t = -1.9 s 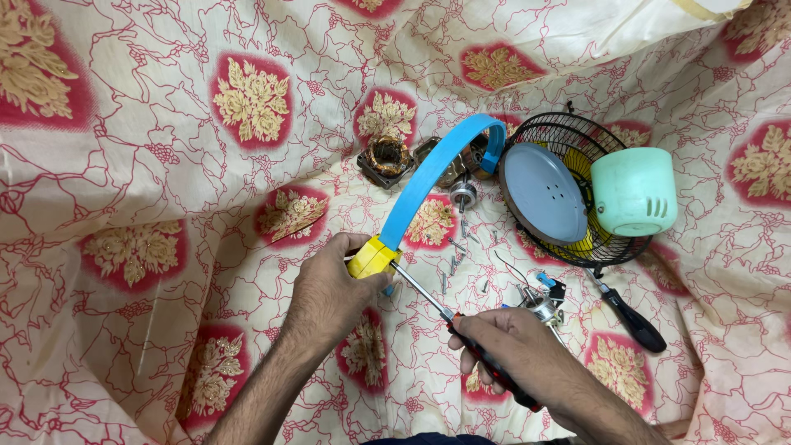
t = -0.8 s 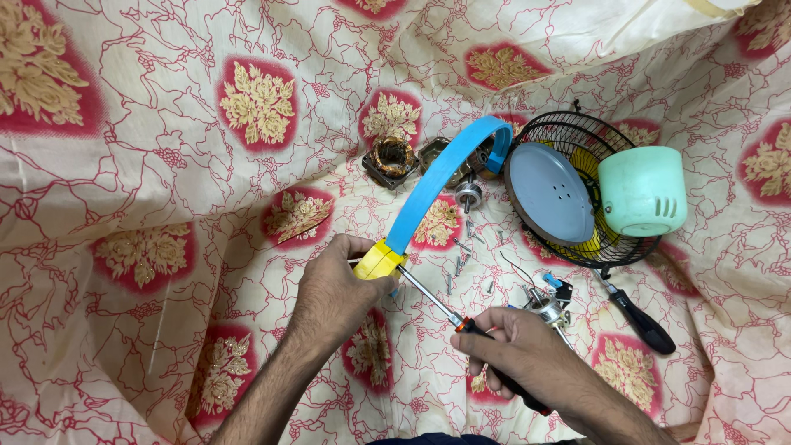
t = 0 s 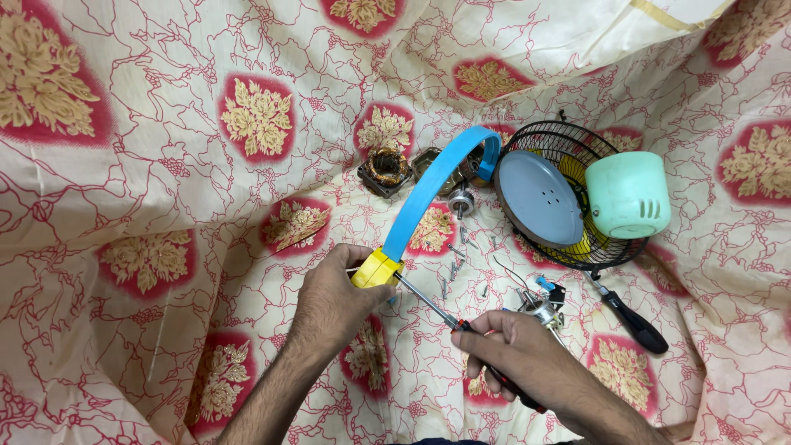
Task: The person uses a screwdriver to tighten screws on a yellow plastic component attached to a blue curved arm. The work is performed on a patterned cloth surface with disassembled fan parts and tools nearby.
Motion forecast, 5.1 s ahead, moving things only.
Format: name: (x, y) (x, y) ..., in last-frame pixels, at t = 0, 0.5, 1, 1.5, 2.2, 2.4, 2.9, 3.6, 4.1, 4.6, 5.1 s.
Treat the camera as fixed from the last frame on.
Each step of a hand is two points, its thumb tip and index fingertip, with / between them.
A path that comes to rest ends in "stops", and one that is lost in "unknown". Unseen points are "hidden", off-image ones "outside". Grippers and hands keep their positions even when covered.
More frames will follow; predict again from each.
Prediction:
left hand: (391, 291)/(369, 263) (392, 295)/(371, 255) (376, 269)/(375, 264) (358, 259)/(368, 265) (367, 261)/(374, 273) (368, 262)/(374, 277) (368, 259)/(372, 279) (368, 252)/(369, 275) (364, 261)/(374, 270) stops
right hand: (458, 339)/(468, 357) (457, 332)/(464, 361) (462, 335)/(463, 361) (463, 339)/(466, 359) (474, 332)/(476, 368) (468, 342)/(481, 366) (463, 346)/(477, 367) (462, 345)/(474, 354) (473, 324)/(474, 367) (460, 340)/(479, 357) (463, 339)/(475, 359)

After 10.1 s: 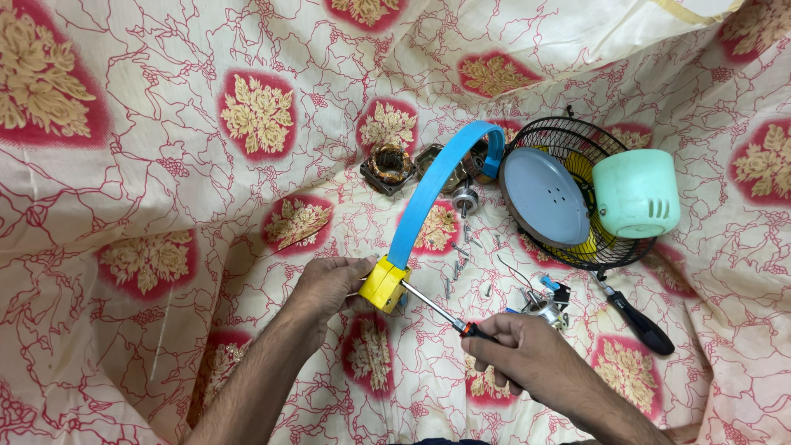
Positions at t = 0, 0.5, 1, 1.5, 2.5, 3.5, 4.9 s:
blue curved arm with yellow bracket: (431, 182) (431, 181) (432, 181) (395, 146) (385, 150) (411, 146) (509, 232)
red and black screwdriver: (476, 337) (475, 338) (478, 339) (507, 320) (521, 305) (487, 326) (485, 348)
left hand: (370, 261)/(375, 275) (368, 261)/(374, 276) (368, 259)/(375, 274) (361, 257)/(368, 267) (340, 255)/(342, 247) (397, 265)/(374, 248) (392, 293)/(376, 242)
right hand: (468, 345)/(476, 355) (470, 337)/(472, 360) (460, 349)/(477, 353) (502, 298)/(504, 335) (518, 291)/(511, 298) (469, 335)/(482, 361) (466, 353)/(480, 383)

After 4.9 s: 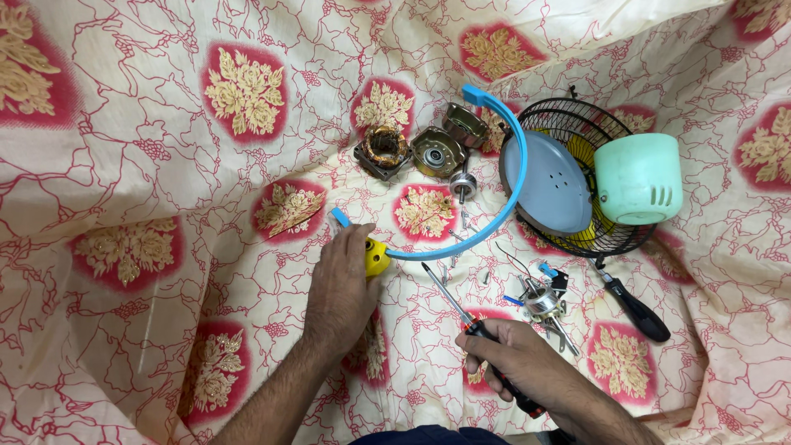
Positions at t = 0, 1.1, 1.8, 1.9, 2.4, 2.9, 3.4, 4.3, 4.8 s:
blue curved arm with yellow bracket: (504, 215) (355, 85) (424, 116) (457, 129) (455, 70) (355, 81) (294, 34) (455, 39) (420, 6)
red and black screwdriver: (480, 333) (475, 322) (485, 256) (492, 253) (499, 256) (525, 257) (500, 303) (496, 308) (506, 306)
left hand: (384, 278)/(367, 226) (342, 196)/(360, 207) (435, 248)/(431, 229) (453, 250)/(440, 225) (482, 246)/(434, 222) (483, 263)/(457, 223) (438, 255)/(413, 221) (421, 249)/(402, 195) (413, 242)/(392, 205)
right hand: (460, 338)/(474, 367) (459, 329)/(472, 357) (448, 267)/(459, 269) (455, 265)/(461, 270) (454, 275)/(476, 265) (509, 251)/(498, 262) (490, 314)/(489, 320) (506, 294)/(478, 323) (494, 319)/(509, 346)

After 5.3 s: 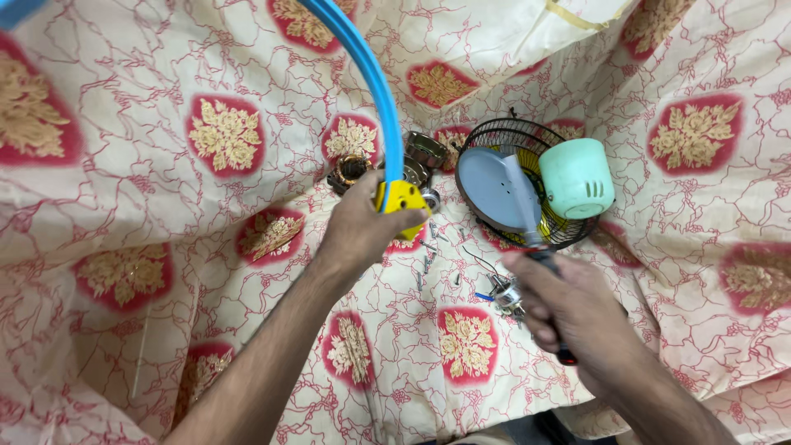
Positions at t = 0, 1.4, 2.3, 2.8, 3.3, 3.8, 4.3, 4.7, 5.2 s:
blue curved arm with yellow bracket: (352, 43) (399, 23) (484, 54) (499, 65) (494, 90) (501, 107) (498, 81) (510, 72) (460, 65)
red and black screwdriver: (539, 253) (590, 247) (563, 312) (538, 348) (530, 369) (549, 380) (525, 358) (522, 370) (521, 345)
left hand: (425, 213)/(402, 183) (470, 232)/(432, 170) (473, 263)/(448, 198) (452, 305)/(435, 239) (443, 324)/(422, 256) (461, 330)/(442, 260) (448, 325)/(431, 249) (437, 321)/(425, 247) (441, 294)/(416, 215)
right hand: (512, 264)/(530, 289) (608, 244)/(579, 265) (580, 298)/(556, 345) (542, 335)/(555, 383) (531, 355)/(537, 388) (550, 361)/(544, 404) (511, 373)/(535, 384) (514, 357)/(516, 393) (541, 336)/(516, 358)

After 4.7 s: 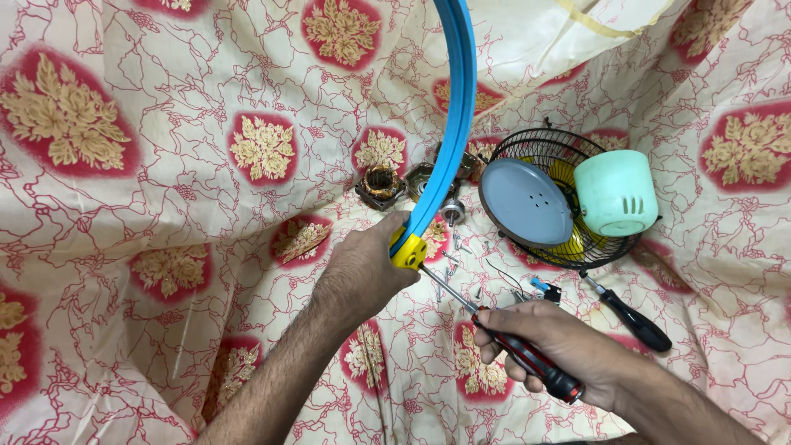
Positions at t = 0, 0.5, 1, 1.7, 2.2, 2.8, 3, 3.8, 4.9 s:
blue curved arm with yellow bracket: (461, 62) (420, 61) (446, 66) (439, 64) (455, 72) (484, 72) (476, 72) (473, 81) (465, 79)
red and black screwdriver: (489, 321) (488, 298) (481, 299) (484, 305) (491, 316) (494, 323) stops
left hand: (415, 280)/(406, 218) (417, 256)/(398, 192) (406, 266)/(399, 204) (415, 271)/(408, 206) (419, 272)/(413, 213) (427, 276)/(425, 210) (428, 278)/(426, 211) (430, 288)/(427, 221) (431, 286)/(424, 231)
right hand: (481, 308)/(486, 343) (505, 289)/(484, 310) (471, 309)/(485, 328) (485, 323)/(498, 335) (488, 305)/(482, 336) (505, 307)/(500, 330) (500, 315)/(502, 340) (489, 331)/(497, 365) (505, 305)/(494, 350)

